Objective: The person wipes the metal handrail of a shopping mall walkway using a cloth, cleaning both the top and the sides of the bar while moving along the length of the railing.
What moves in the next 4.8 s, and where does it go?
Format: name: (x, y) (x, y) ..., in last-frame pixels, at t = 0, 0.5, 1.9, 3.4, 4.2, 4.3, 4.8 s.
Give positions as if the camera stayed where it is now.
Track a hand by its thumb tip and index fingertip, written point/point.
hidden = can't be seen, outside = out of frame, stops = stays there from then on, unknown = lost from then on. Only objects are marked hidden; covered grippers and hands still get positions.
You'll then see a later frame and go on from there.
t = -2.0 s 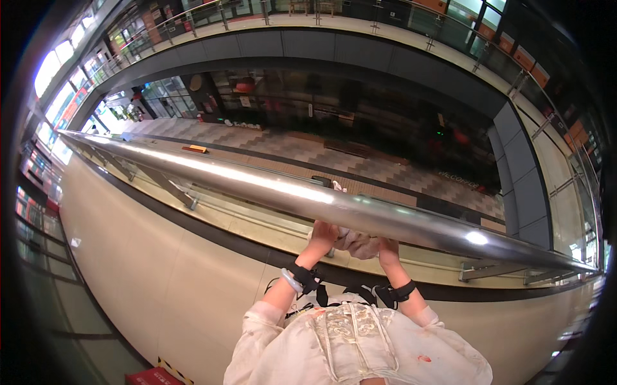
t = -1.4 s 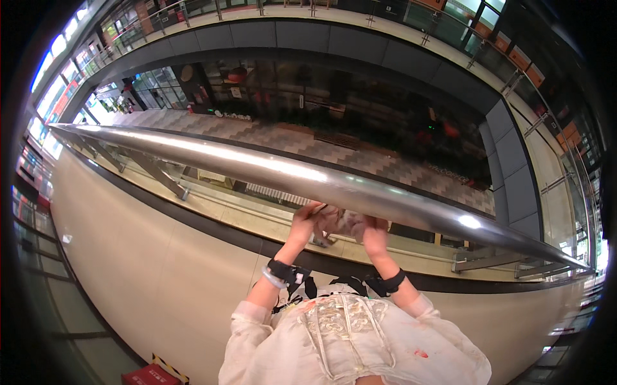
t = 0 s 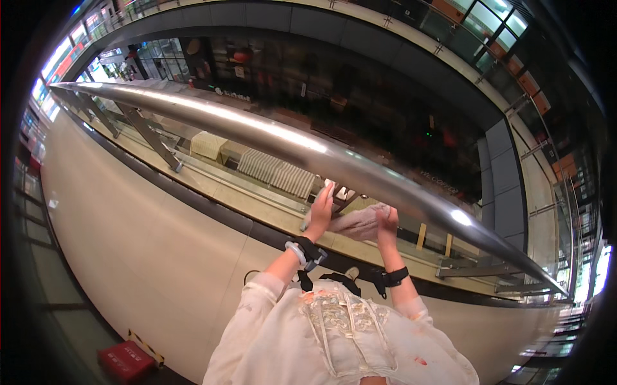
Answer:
pale pink cleaning cloth: (357, 222) (364, 213) (321, 225) (352, 241) (365, 231) (361, 223) (345, 217)
left hand: (330, 197)/(330, 184) (352, 189)/(356, 181) (308, 197)/(315, 194) (335, 189)/(333, 185) (346, 188)/(346, 185) (342, 188)/(343, 185) (346, 195)/(347, 181)
right hand: (379, 210)/(384, 203) (376, 202)/(379, 196) (328, 224)/(342, 202) (372, 232)/(380, 213) (393, 226)/(402, 209) (395, 228)/(402, 207) (365, 197)/(371, 191)

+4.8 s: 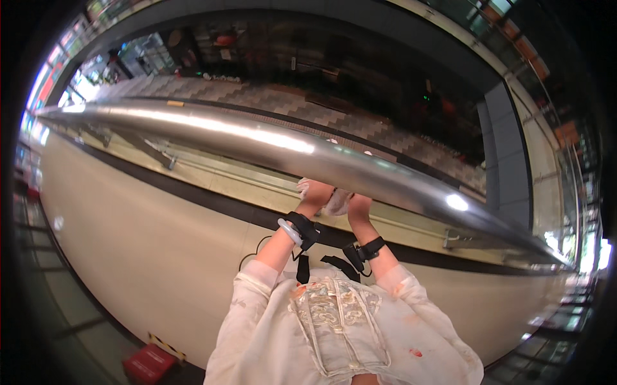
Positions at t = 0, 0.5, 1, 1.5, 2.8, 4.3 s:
pale pink cleaning cloth: (336, 202) (326, 197) (328, 196) (325, 193) (320, 192) (329, 196)
left hand: (335, 178)/(335, 163) (333, 163)/(330, 142) (318, 164)/(314, 149) (320, 160)/(315, 147) (321, 160)/(317, 152) unknown
right hand: (355, 179)/(362, 171) (347, 184)/(342, 185) (343, 184)/(350, 177) (352, 179)/(351, 174) (345, 174)/(344, 174) (346, 181)/(344, 179)

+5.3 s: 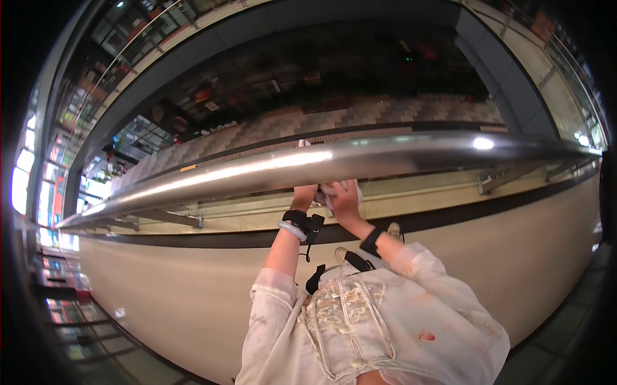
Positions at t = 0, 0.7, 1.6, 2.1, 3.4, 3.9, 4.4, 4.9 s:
pale pink cleaning cloth: (325, 197) (326, 203) (333, 191) (335, 187) (330, 187) (332, 186) stops
left hand: (317, 170)/(306, 151) (300, 177)/(301, 171) (324, 168)/(320, 162) (322, 172)/(318, 168) (308, 174)/(308, 173) (310, 166)/(312, 159) (309, 174)/(312, 169) (304, 169)/(312, 173)
right hand: (329, 190)/(333, 177) (340, 161)/(339, 152) (337, 161)/(333, 155) (335, 159)/(331, 153) (327, 163)/(325, 156) (333, 162)/(332, 156) (330, 164)/(327, 157) (340, 160)/(335, 152)

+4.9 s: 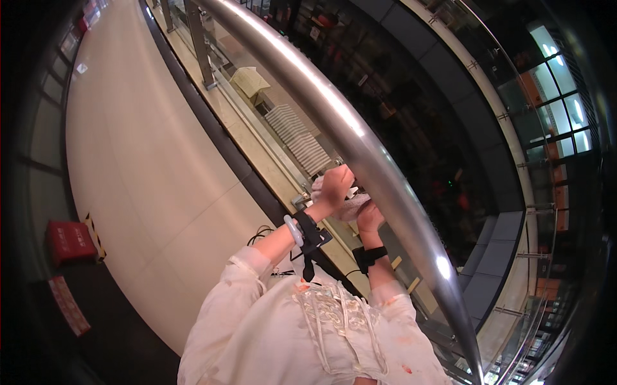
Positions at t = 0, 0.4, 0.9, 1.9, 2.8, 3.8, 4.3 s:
pale pink cleaning cloth: (350, 205) (342, 213) (338, 216) (213, 96) (155, 46) (177, 26) (176, 22)
left hand: (353, 171)/(351, 179) (340, 178)/(337, 180) (335, 181)/(330, 187) (160, 78)/(172, 73) (129, 42)/(135, 39) (192, 10)/(198, 5) (191, 5)/(196, 2)
right hand: (373, 195)/(376, 186) (372, 210)/(374, 205) (373, 205)/(369, 198) (326, 103)/(321, 88) (201, 20)/(192, 22) (197, 13)/(196, 11) (197, 12)/(197, 11)

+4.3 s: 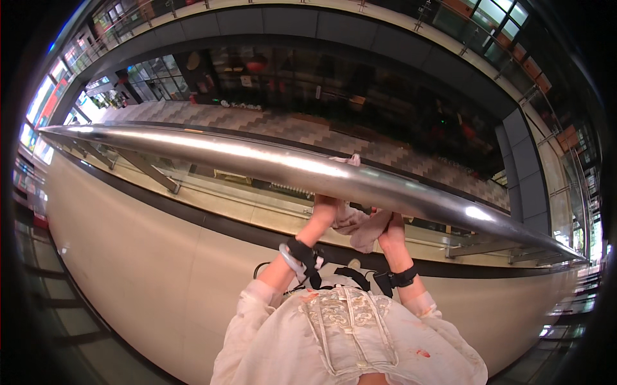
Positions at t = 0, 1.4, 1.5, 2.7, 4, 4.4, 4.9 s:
pale pink cleaning cloth: (360, 225) (342, 235) (341, 236) (340, 218) stops
left hand: (342, 187)/(341, 179) (331, 192)/(331, 188) (330, 193)/(330, 188) (341, 186)/(343, 181) (328, 187)/(332, 184) (325, 192)/(324, 186) (329, 185)/(330, 181)
right hand: (394, 204)/(384, 200) (351, 221)/(351, 223) (358, 215)/(358, 216) (345, 188)/(351, 174) (358, 187)/(357, 181) stops

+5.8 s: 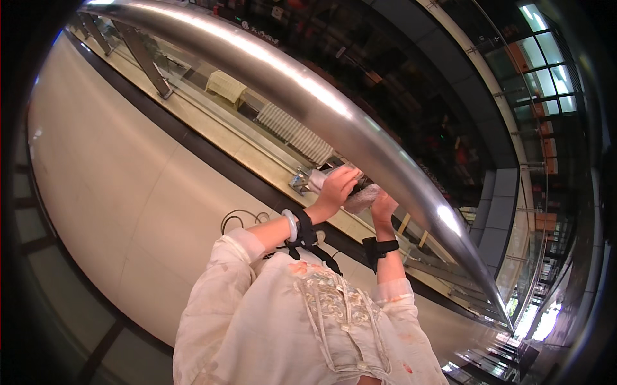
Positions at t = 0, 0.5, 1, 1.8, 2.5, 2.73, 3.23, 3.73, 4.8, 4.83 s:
pale pink cleaning cloth: (359, 200) (359, 201) (358, 203) (350, 199) (344, 199) (349, 198) (342, 192) (342, 196) (309, 204) (308, 205)
left hand: (355, 180)/(358, 174) (356, 170)/(360, 164) (344, 172)/(347, 169) (340, 175)/(343, 171) (353, 173)/(355, 166) (355, 171)/(359, 161) (354, 166)/(353, 159) (355, 167)/(356, 159) (323, 157)/(316, 160) (322, 158)/(315, 162)
right hand: (386, 183)/(388, 177) (384, 187)/(386, 183) (379, 194)/(383, 186) (379, 191)/(383, 185) (368, 190)/(367, 185) (377, 184)/(377, 183) (380, 182)/(376, 179) (351, 214)/(352, 210) (332, 203)/(349, 193) (330, 202)/(347, 192)

